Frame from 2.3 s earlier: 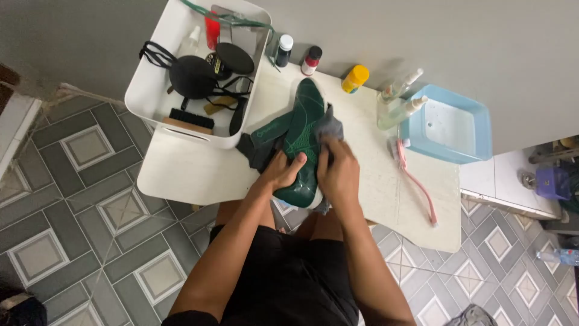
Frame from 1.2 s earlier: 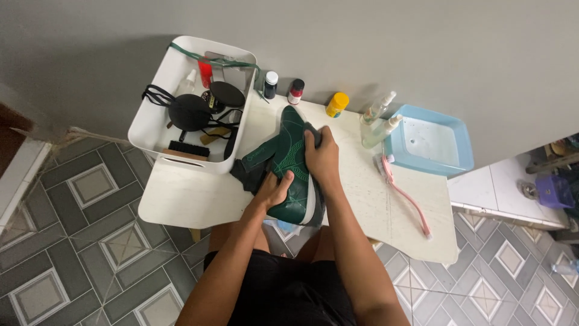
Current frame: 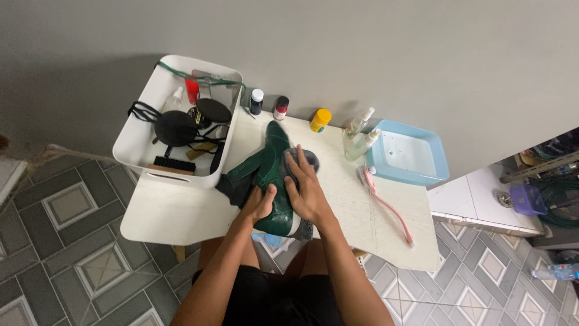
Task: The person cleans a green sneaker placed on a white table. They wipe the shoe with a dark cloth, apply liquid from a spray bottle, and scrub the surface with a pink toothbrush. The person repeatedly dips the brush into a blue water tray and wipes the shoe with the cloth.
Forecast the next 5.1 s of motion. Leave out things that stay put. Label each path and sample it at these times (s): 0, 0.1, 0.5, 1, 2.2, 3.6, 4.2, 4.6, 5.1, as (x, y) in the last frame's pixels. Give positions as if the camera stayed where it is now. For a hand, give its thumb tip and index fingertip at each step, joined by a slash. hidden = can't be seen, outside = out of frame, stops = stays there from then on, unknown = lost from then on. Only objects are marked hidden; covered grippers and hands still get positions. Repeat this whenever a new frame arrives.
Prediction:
green sneaker with white sole: (275, 178) (274, 178) (268, 167) (268, 176) (266, 174) (276, 177) (272, 176) (274, 170) (267, 186)
dark gray cloth: (303, 177) (303, 175) (289, 184) (293, 173) (292, 167) (306, 183) (297, 171) (299, 186) (285, 164)
left hand: (271, 186)/(276, 166) (274, 186)/(279, 170) (262, 187)/(274, 173) (267, 186)/(279, 186) (277, 174)/(272, 168) (268, 183)/(272, 168) (282, 168)/(277, 169) (273, 187)/(274, 168) (257, 173)/(266, 163)
right hand: (288, 181)/(287, 153) (295, 185)/(285, 159) (281, 236)/(265, 218) (279, 187)/(275, 161) (281, 170)/(284, 144) (295, 223)/(292, 214) (289, 163)/(290, 140) (291, 244)/(277, 231) (275, 174)/(272, 150)

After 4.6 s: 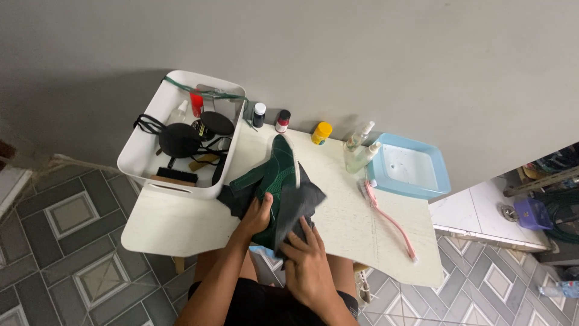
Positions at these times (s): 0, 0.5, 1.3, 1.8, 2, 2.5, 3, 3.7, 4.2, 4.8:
green sneaker with white sole: (274, 186) (268, 201) (277, 189) (271, 190) (272, 189) (271, 178) (266, 189) (268, 192) (277, 178) (265, 185)
dark gray cloth: (298, 201) (284, 179) (308, 201) (295, 179) (300, 183) (290, 191) (285, 177) (283, 164) (286, 208) (284, 170)
left hand: (273, 202)/(274, 184) (257, 189)/(267, 179) (264, 191)/(272, 179) (268, 183)/(271, 176) (270, 184)/(272, 175) (259, 187)/(264, 182) (262, 193)/(265, 186) (260, 187)/(264, 177) (266, 197)/(270, 182) (267, 182)/(274, 175)
right hand: (291, 260)/(277, 247) (274, 189)/(271, 166) (305, 239)/(310, 208) (286, 181)/(283, 153) (297, 211)/(285, 183) (279, 218)/(279, 194) (282, 209)/(277, 181) (269, 172)/(275, 150) (273, 259)/(276, 227) (274, 177)/(278, 155)

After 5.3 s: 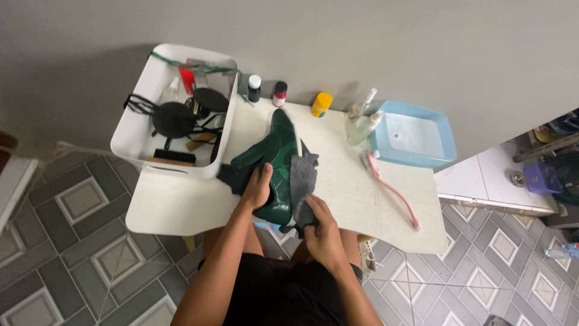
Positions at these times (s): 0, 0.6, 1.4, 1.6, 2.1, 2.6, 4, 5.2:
green sneaker with white sole: (278, 167) (288, 169) (288, 169) (288, 169) (283, 168) (269, 202) (259, 193) (260, 202)
dark gray cloth: (303, 183) (318, 191) (317, 186) (310, 190) (310, 189) (305, 186) (299, 185) (286, 174)
left hand: (277, 153)/(276, 151) (337, 269)/(337, 241) (333, 245)/(346, 213) (330, 263)/(336, 245) (292, 219)/(266, 186) (249, 255)/(233, 219) (288, 199)/(292, 169) (287, 219)/(298, 193)
right hand: (312, 227)/(303, 194) (362, 231)/(366, 222) (349, 236)/(350, 232) (347, 237)/(347, 231) (328, 241)/(324, 227) (328, 240)/(327, 224) (340, 215)/(338, 194) (359, 141)/(382, 122)

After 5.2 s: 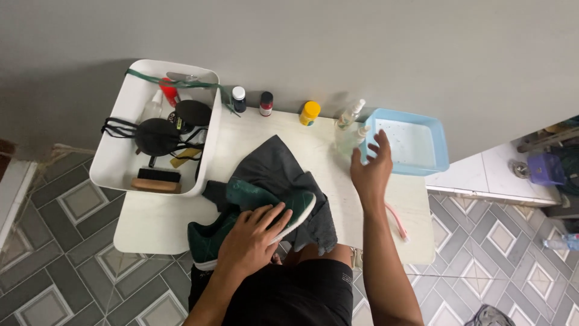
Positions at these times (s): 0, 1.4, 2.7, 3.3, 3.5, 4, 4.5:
clear spray bottle with pale liquid: (352, 141) (313, 223) (341, 143) stops
pink long-handled brush: (387, 206) (387, 206) (387, 206) (387, 206) (386, 201) (346, 227) (353, 223)
left hand: (276, 238)/(288, 212) (281, 234)/(291, 207) (279, 229)/(286, 199) stops
right hand: (355, 153)/(381, 132) (302, 227)/(306, 206) (333, 138)/(342, 127) (353, 186)/(368, 171) (365, 186)/(368, 178) (322, 202)/(320, 195) (333, 207)/(325, 196)

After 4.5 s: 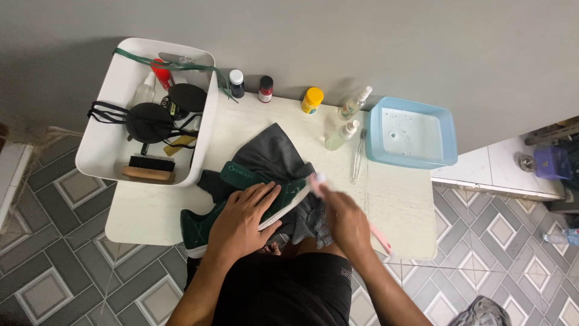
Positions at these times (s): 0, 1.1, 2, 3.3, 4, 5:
pink long-handled brush: (350, 216) (332, 223) (333, 227) (341, 209) (400, 185) (425, 158)
left hand: (277, 222)/(280, 188) (277, 220)/(280, 184) (276, 219)/(279, 182) (279, 216)/(279, 184) (275, 239)/(284, 198) (278, 228)/(278, 191)
right hand: (330, 198)/(321, 187) (308, 215)/(298, 203) (309, 218)/(299, 203) (321, 198)/(316, 199) (388, 162)/(383, 166) (405, 138)/(408, 135)

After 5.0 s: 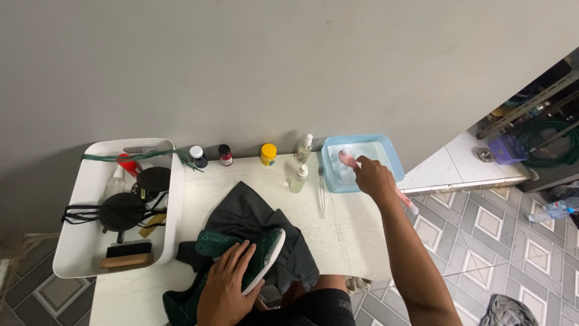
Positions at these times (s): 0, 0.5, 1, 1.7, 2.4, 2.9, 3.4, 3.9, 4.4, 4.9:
pink long-handled brush: (378, 181) (377, 196) (360, 203) (318, 226) (304, 241) (315, 226) (318, 212) (309, 230) (301, 247) (313, 229)
right hand: (357, 168)/(359, 164) (363, 180)/(364, 170) (351, 200)/(350, 186) (292, 217)/(308, 234) (277, 242)/(290, 252) (288, 223)/(301, 233) (293, 213)/(307, 222) (288, 231)/(295, 237) (269, 256)/(289, 259) (288, 226)/(303, 240)

